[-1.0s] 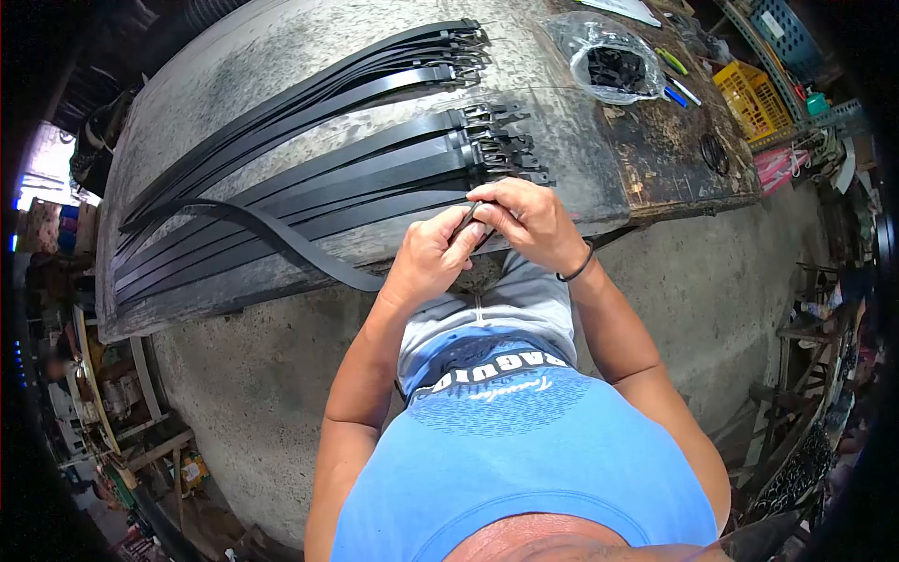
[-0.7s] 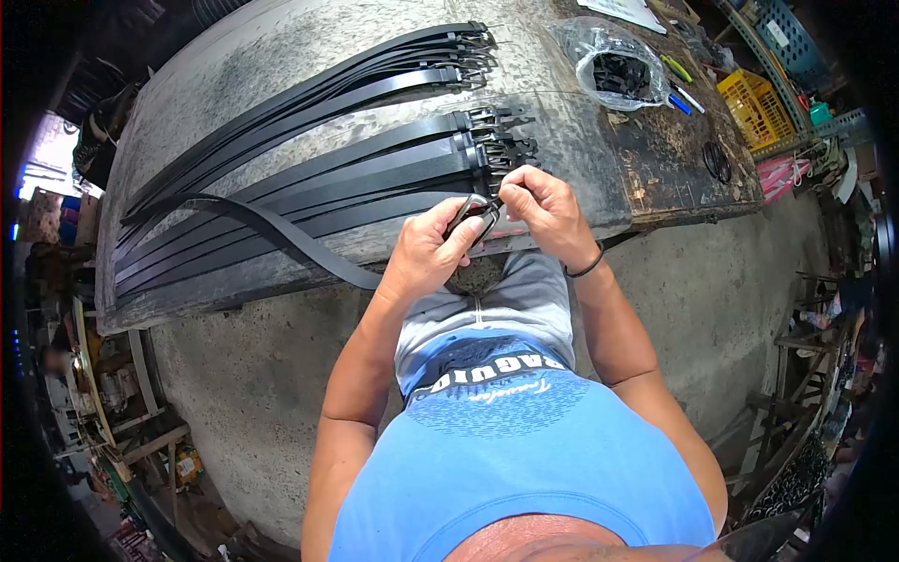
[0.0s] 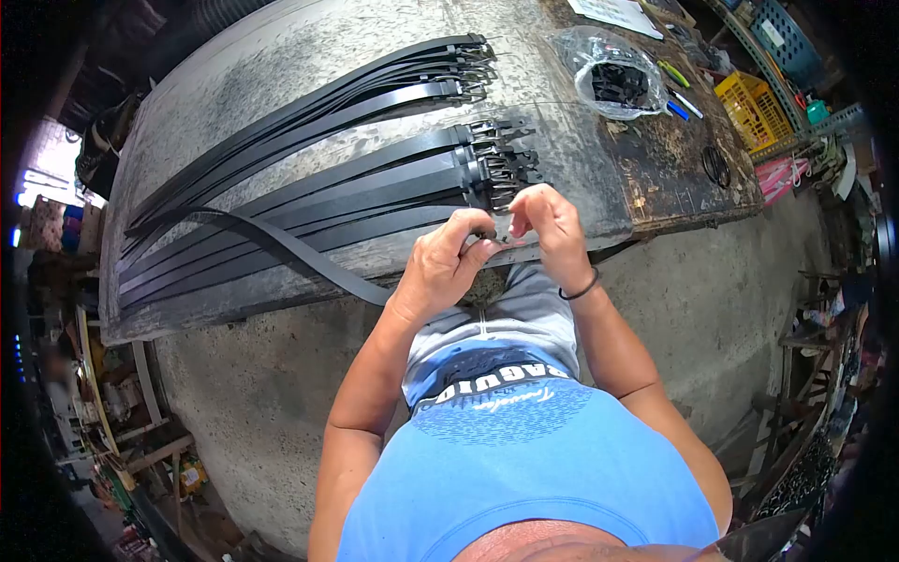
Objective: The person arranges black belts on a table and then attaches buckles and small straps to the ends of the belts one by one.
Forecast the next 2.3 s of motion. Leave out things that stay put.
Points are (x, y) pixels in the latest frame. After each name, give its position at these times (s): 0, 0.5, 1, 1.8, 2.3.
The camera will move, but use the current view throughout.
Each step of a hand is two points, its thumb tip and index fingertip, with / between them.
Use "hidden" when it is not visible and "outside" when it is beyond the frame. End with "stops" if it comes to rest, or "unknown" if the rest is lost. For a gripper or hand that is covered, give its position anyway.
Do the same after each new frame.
black belt with metal buckle: (309, 257) (317, 256) (317, 258) (306, 262) (285, 220)
small black strap: (499, 239) (517, 210) (516, 215) (551, 177) (634, 162)
left hand: (484, 241)/(486, 227) (505, 243)/(491, 238) (503, 235)/(489, 237) (496, 234)/(484, 189) (450, 230)/(450, 175)
right hand: (523, 203)/(508, 213) (509, 208)/(511, 217) (509, 219)/(513, 220) (546, 170)/(541, 181) (615, 167)/(606, 171)

